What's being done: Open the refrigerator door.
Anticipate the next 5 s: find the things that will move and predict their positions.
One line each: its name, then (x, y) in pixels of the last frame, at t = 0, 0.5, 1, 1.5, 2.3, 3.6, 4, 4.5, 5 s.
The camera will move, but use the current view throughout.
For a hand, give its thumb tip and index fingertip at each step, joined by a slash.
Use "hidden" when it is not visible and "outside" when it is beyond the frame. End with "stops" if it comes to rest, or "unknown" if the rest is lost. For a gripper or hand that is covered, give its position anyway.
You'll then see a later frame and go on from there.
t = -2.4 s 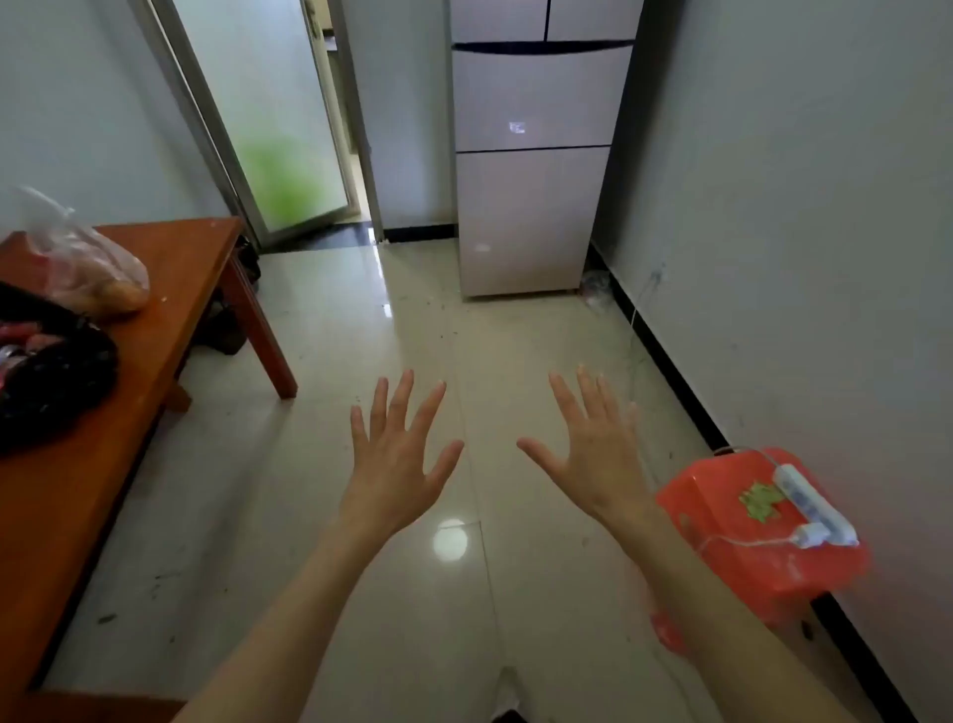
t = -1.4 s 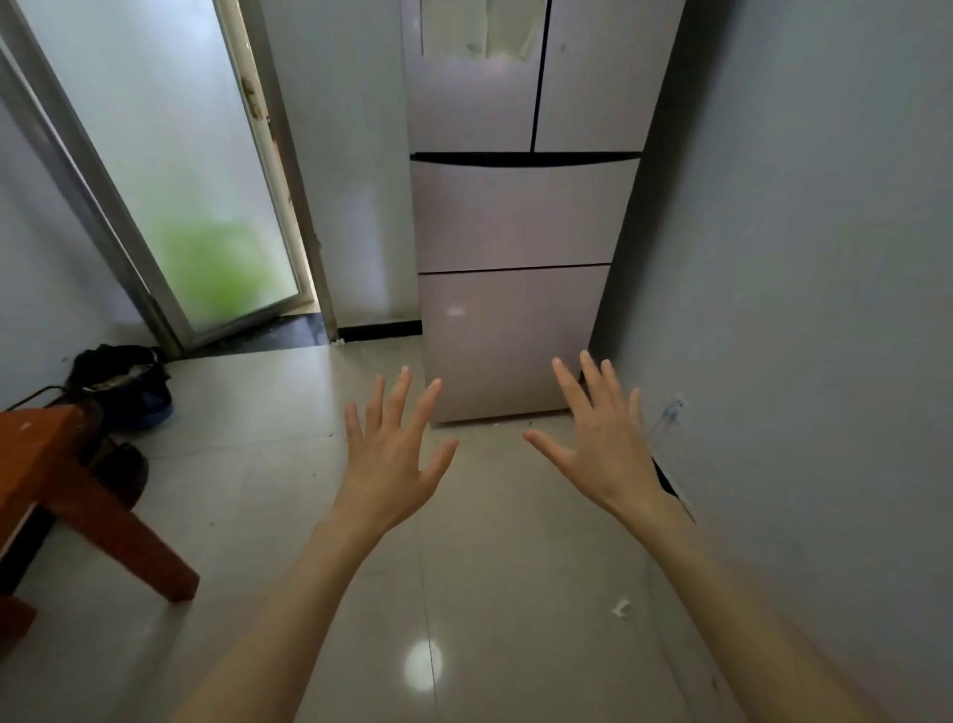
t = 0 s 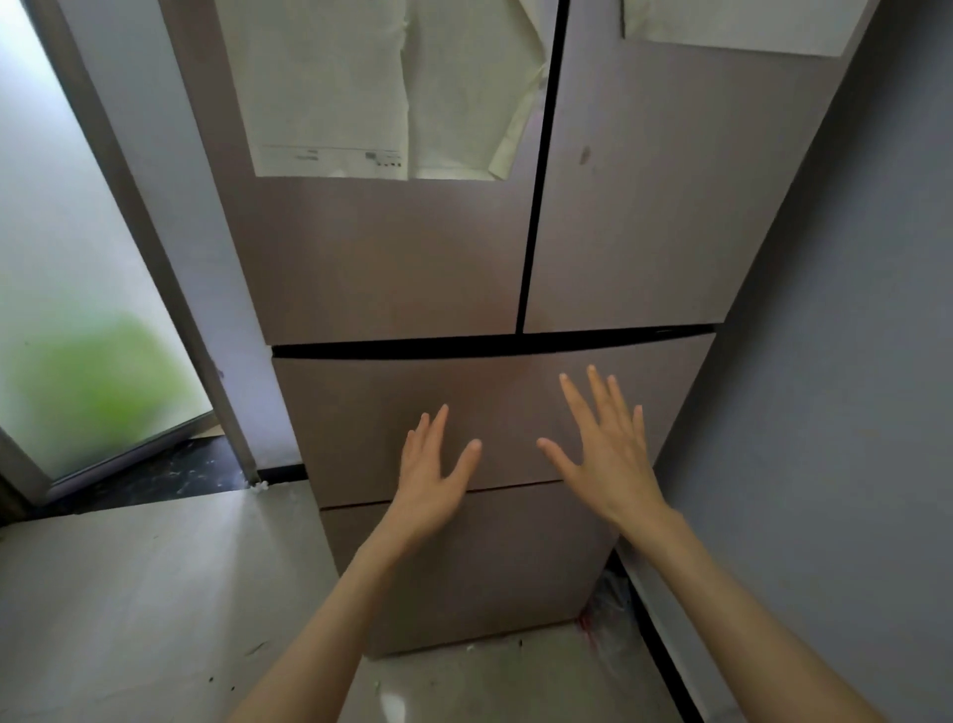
left upper refrigerator door: (380, 167) (380, 167) (364, 163) (354, 148) (368, 178) (105, 99) (110, 102) (111, 114) (80, 106)
left hand: (475, 439)/(445, 399) (445, 311)/(464, 342) (442, 307)/(462, 337) (448, 312)/(464, 334) (457, 352)/(455, 373) (137, 405)/outside outside outside (283, 318)/(265, 218)
right hand: (540, 434)/(566, 367) (539, 317)/(565, 255) (540, 312)/(560, 265) (544, 320)/(561, 266) (520, 307)/(525, 278) (194, 433)/(177, 333) (224, 410)/(172, 332) (157, 426)/(88, 331) (429, 298)/(437, 212)

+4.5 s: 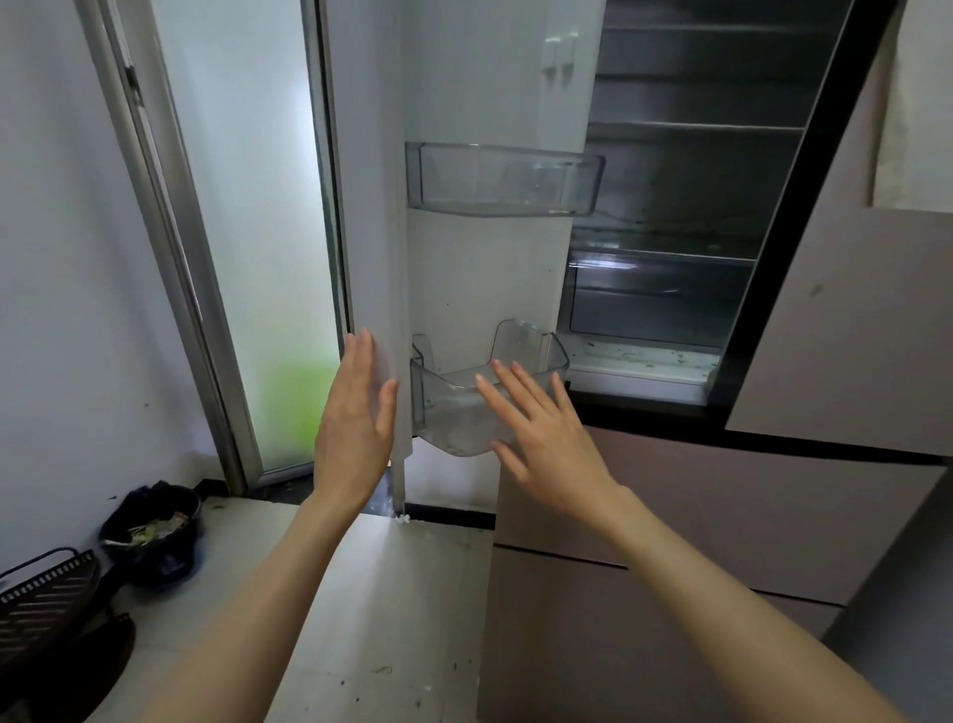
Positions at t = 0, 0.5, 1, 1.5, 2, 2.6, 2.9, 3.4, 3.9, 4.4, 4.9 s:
left upper refrigerator door: (454, 239) (434, 232) stops
right upper refrigerator door: (864, 268) (864, 268) (864, 268) outside outside outside outside outside outside outside outside
left hand: (394, 381)/(363, 328) (600, 385)/(609, 324) (771, 341)/(751, 302) (777, 330)/(773, 280) (823, 332)/(858, 306) outside outside outside outside outside (834, 425)/(838, 365)
right hand: (493, 439)/(481, 374) (690, 386)/(702, 327) (809, 346)/(831, 289) (822, 338)/(865, 289) (863, 367)/(945, 318) outside outside outside outside outside (881, 435)/(905, 375)

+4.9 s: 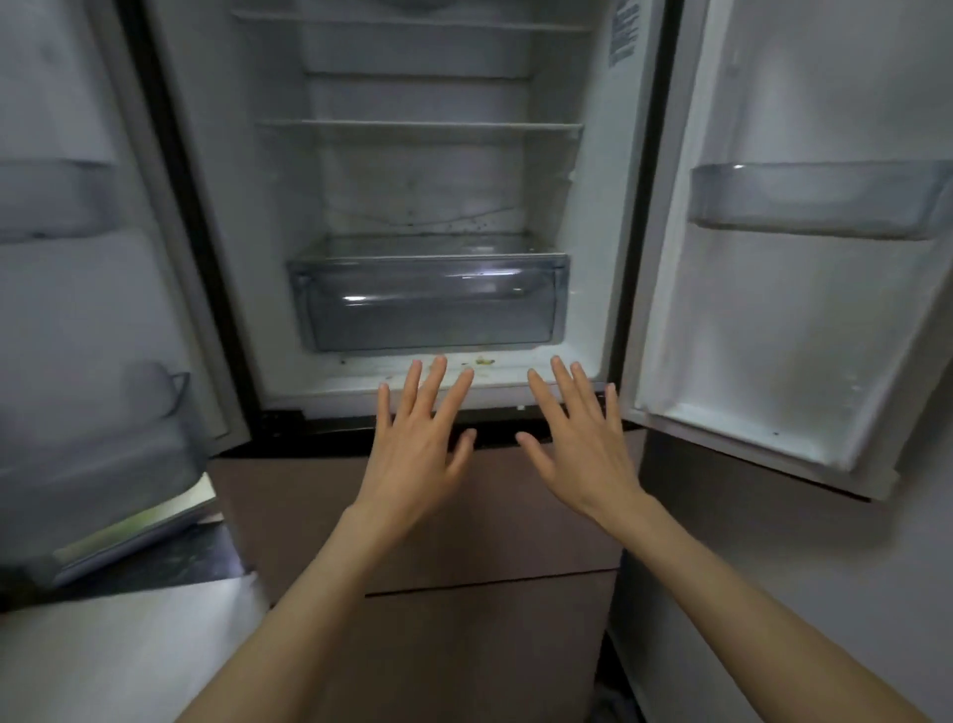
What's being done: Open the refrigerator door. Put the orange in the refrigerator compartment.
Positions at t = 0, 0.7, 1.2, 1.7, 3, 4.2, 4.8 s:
left hand: (471, 427)/(466, 364) outside unknown
right hand: (517, 428)/(532, 363) outside unknown

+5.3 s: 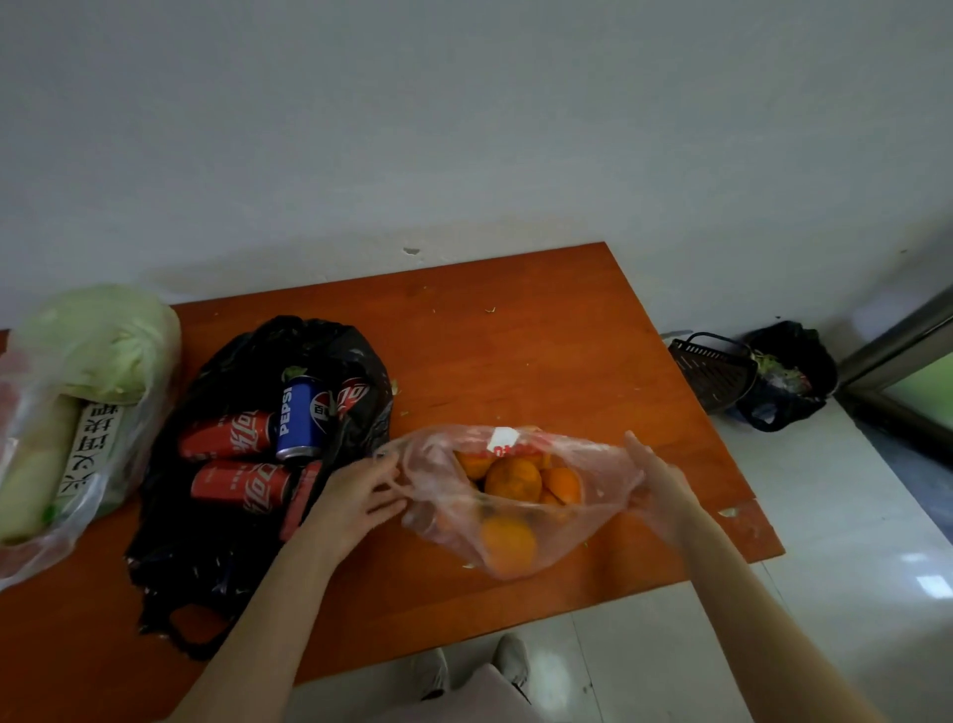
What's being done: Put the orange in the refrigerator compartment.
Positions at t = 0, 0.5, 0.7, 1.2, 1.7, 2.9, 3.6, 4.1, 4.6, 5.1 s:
yellowish orange: (459, 507) (459, 507) (459, 507) (464, 506) (463, 507) outside hidden hidden hidden hidden
left hand: (400, 452)/(406, 454) (477, 502)/(478, 453) (448, 546)/(451, 450) (472, 506)/(468, 487) (472, 518)/(457, 467) outside unknown
right hand: (627, 425)/(598, 467) (567, 484)/(564, 456) (541, 530)/(554, 440) (498, 497)/(503, 450) (501, 511)/(505, 446) unknown

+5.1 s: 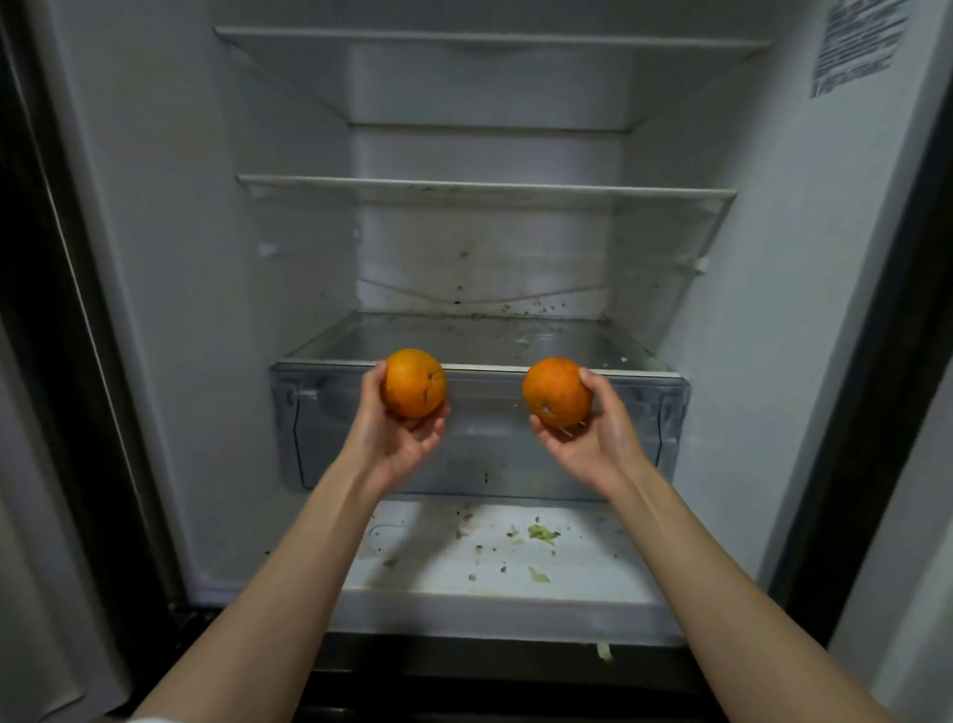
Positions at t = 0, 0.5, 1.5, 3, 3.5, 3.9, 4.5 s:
clear refrigerator drawer: (479, 432) (477, 448) (489, 506) stops
yellowish orange: (412, 383) (406, 392) (424, 396) (352, 494) stops
deep-colored orange: (557, 392) (566, 405) (559, 428) (524, 519) stops
left hand: (394, 360)/(433, 381) (382, 369)/(430, 392) (402, 370)/(423, 380) (389, 423)/(378, 353) outside unknown
right hand: (569, 370)/(556, 383) (579, 384)/(563, 395) (568, 406)/(562, 409) (470, 407)/(486, 344) outside unknown

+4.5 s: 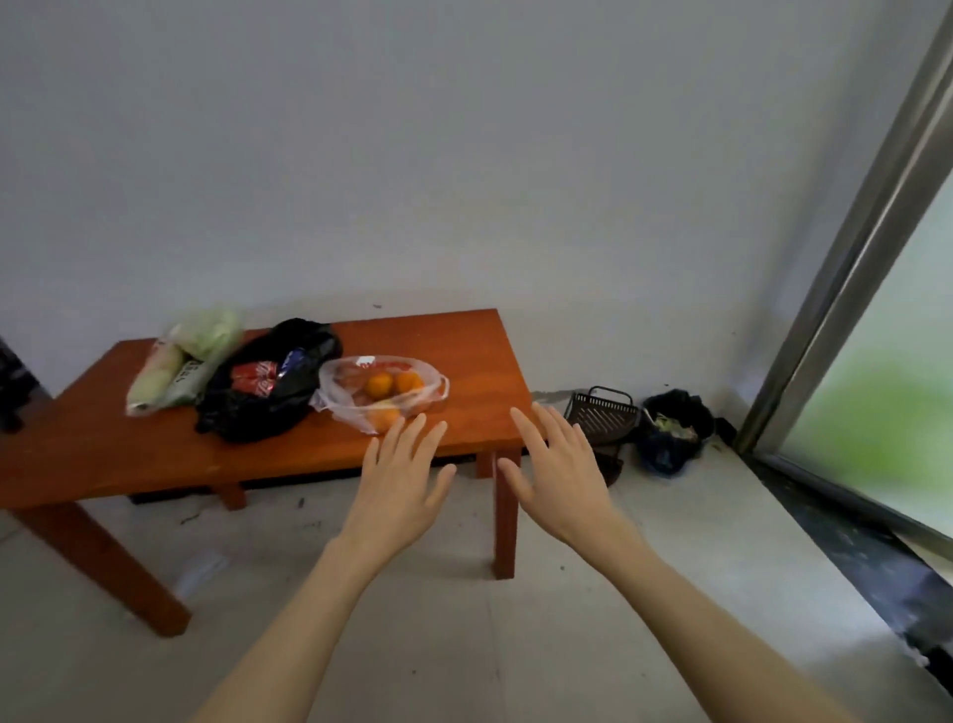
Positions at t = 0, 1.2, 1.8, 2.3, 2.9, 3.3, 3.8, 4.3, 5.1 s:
yellowish orange: (384, 417) (387, 415) (396, 428) (387, 388) (440, 420) (548, 526) outside hidden hidden
deep-colored orange: (414, 402) (397, 375) (409, 394) (411, 361) (462, 395) (571, 556) hidden hidden hidden
left hand: (451, 460)/(440, 414) (378, 385)/(384, 382) (400, 408)/(394, 403) (391, 375)/(386, 361) (432, 418)/(437, 386) (530, 537)/(551, 485) outside unknown
right hand: (499, 454)/(514, 400) (402, 374)/(400, 365) (407, 406)/(419, 387) (406, 375)/(419, 354) (459, 416)/(496, 388) (566, 568)/(651, 555) unknown

